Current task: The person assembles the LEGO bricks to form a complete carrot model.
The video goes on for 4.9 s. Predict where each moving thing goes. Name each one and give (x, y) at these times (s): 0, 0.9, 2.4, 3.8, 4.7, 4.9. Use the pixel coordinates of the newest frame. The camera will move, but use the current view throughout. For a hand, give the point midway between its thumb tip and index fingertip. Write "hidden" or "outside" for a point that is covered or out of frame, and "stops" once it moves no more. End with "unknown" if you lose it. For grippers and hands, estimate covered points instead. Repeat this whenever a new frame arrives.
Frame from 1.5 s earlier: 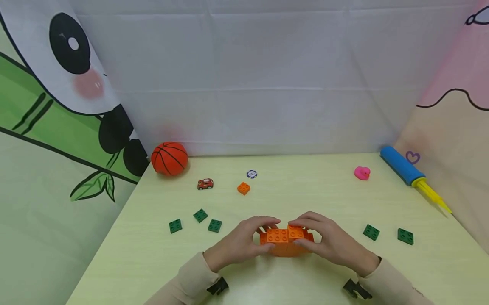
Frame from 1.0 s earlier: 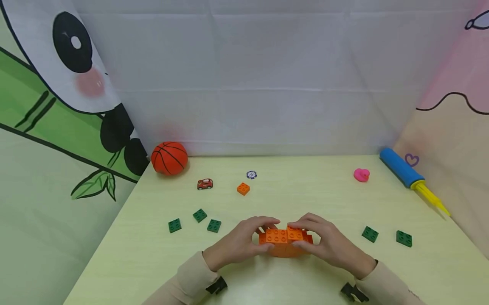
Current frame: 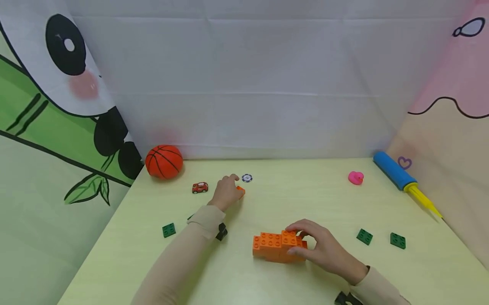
orange LEGO carrot body: (279, 250) (272, 259) stops
small orange LEGO brick: (289, 238) (282, 246) stops
small orange LEGO brick: (240, 191) (258, 238) (266, 246) (268, 246) stops
green square LEGO plate: (207, 230) (207, 230) (207, 230) (253, 237) (260, 242) (260, 242)
left hand: (234, 185) (255, 232) (243, 237) (253, 235) (259, 240) (244, 231)

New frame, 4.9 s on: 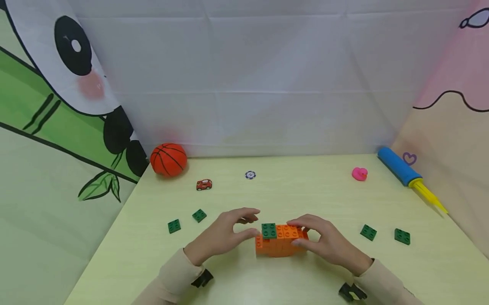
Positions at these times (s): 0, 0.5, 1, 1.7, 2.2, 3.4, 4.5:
green square LEGO plate: (199, 215) (200, 215) (207, 213) (281, 224) (283, 229) stops
green square LEGO plate: (368, 232) (368, 232) (368, 232) (368, 232) (368, 232) (368, 232) (311, 225)
left hand: (253, 220) (200, 208) (207, 208) (278, 222) (281, 227) (262, 228) (262, 228)
right hand: (282, 232) (282, 232) (282, 232) (282, 231) (282, 231) (290, 228) (303, 225)

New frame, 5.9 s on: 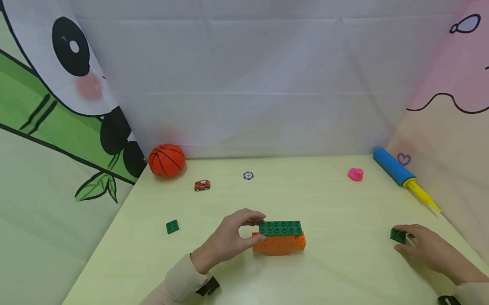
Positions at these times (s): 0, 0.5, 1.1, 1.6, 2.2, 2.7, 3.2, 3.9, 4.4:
green square LEGO plate: (398, 236) (354, 222) (304, 226) (303, 225) (302, 224) stops
green square LEGO plate: (173, 226) (173, 226) (173, 226) (173, 226) (173, 226) (210, 213) (257, 224) stops
left hand: (259, 227) (260, 227) (261, 227) (260, 226) (171, 224) (206, 212) (255, 224) (260, 222) (251, 230)
right hand: (384, 236) (344, 223) (293, 227) (290, 225) (289, 225) (289, 223) (288, 222) (287, 224) (291, 235)

